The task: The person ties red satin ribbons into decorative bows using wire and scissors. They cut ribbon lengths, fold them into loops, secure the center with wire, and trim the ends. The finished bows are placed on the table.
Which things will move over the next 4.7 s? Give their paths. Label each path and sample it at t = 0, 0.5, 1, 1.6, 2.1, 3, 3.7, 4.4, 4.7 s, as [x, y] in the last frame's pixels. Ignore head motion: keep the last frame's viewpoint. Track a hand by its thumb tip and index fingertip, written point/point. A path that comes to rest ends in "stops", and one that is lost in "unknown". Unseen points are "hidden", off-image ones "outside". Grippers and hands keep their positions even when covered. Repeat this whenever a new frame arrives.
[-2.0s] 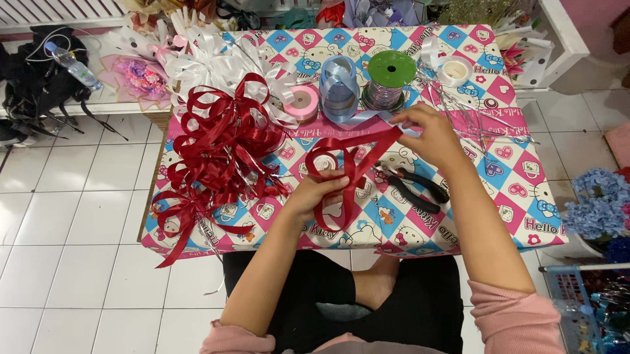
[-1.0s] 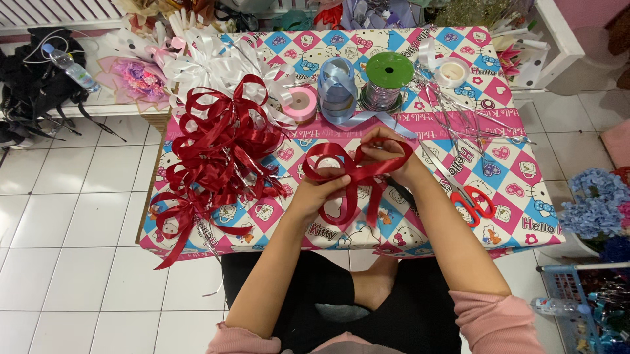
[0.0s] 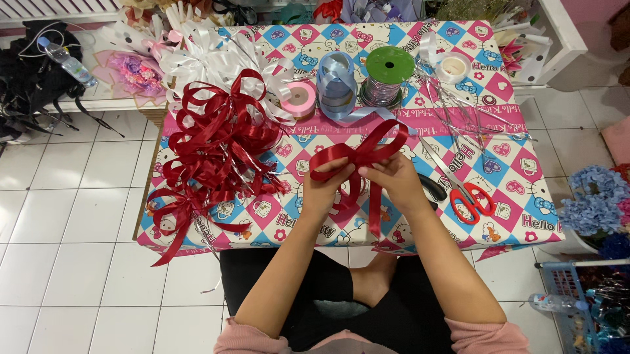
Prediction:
red satin ribbon bow: [355, 161] [356, 159] [360, 157] [359, 160] [358, 158] [345, 144] [336, 140] [295, 133] [329, 144]
left hand: [353, 168]/[344, 158] [358, 160]/[350, 151] [359, 160]/[350, 149] [358, 162]/[350, 151] [359, 164]/[351, 155] [349, 151]/[345, 149] [344, 141]/[340, 141] [283, 123]/[283, 127] [335, 132]/[329, 131]
right hand: [361, 174]/[369, 154] [355, 167]/[364, 152] [360, 166]/[366, 153] [359, 167]/[367, 154] [362, 164]/[369, 140] [347, 168]/[352, 163] [342, 193]/[351, 182] [416, 178]/[410, 174] [382, 187]/[372, 183]

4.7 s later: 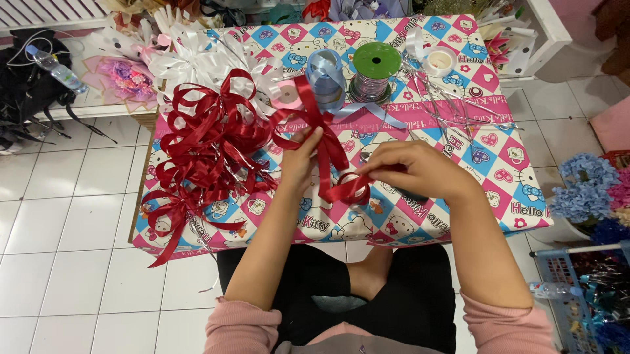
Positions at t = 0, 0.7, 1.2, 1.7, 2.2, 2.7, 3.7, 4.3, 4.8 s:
red satin ribbon bow: [320, 138] [347, 161] [350, 162] [349, 164] [350, 167] [346, 166] [343, 166] stops
left hand: [325, 127]/[320, 126] [348, 161]/[343, 156] [353, 166]/[350, 158] [340, 156]/[345, 159] [351, 172]/[347, 166] [345, 166]/[344, 165] [347, 166]/[343, 163] [344, 164]/[339, 160] [346, 171]/[340, 167]
right hand: [372, 177]/[362, 174] [353, 167]/[358, 134] [353, 166]/[348, 137] [355, 167]/[351, 138] [352, 172]/[352, 154] [364, 158]/[373, 165] [348, 176]/[356, 169] [348, 167]/[351, 163] [349, 170]/[352, 170]

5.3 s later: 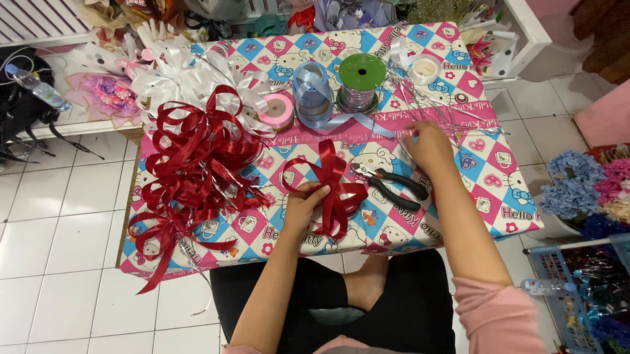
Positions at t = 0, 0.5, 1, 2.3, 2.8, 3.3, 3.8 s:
silver wire twist tie: hidden [453, 93] [488, 47] [319, 195] [325, 196] stops
left hand: [333, 189]/[330, 188] [331, 190]/[331, 187] [330, 190]/[331, 187] [336, 199]/[332, 190] [339, 202]/[337, 194] [336, 196]/[331, 188] [337, 195]/[330, 190]
right hand: [406, 138]/[408, 130] [462, 75]/[460, 75] [493, 40]/[496, 40] [339, 193]/[337, 188] [340, 197]/[345, 178] [343, 196]/[348, 185] [344, 191]/[345, 187]

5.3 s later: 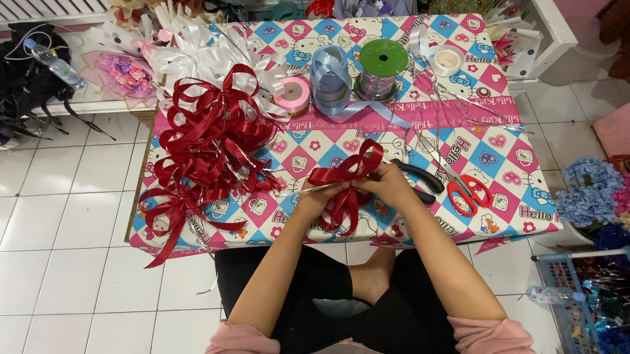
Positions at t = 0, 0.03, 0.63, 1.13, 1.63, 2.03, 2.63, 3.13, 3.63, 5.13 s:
silver wire twist tie: [330, 185] [330, 187] [334, 183] [332, 196] [329, 200] [330, 188] [331, 198] [328, 184] [338, 181] hidden
right hand: [352, 185]/[351, 177] [352, 186]/[351, 177] [356, 185]/[357, 178] [354, 186]/[357, 177] [353, 185]/[358, 175] [354, 181]/[356, 178] [355, 181]/[355, 177] [357, 184]/[355, 178] [360, 186]/[355, 175] [357, 182]/[361, 165]

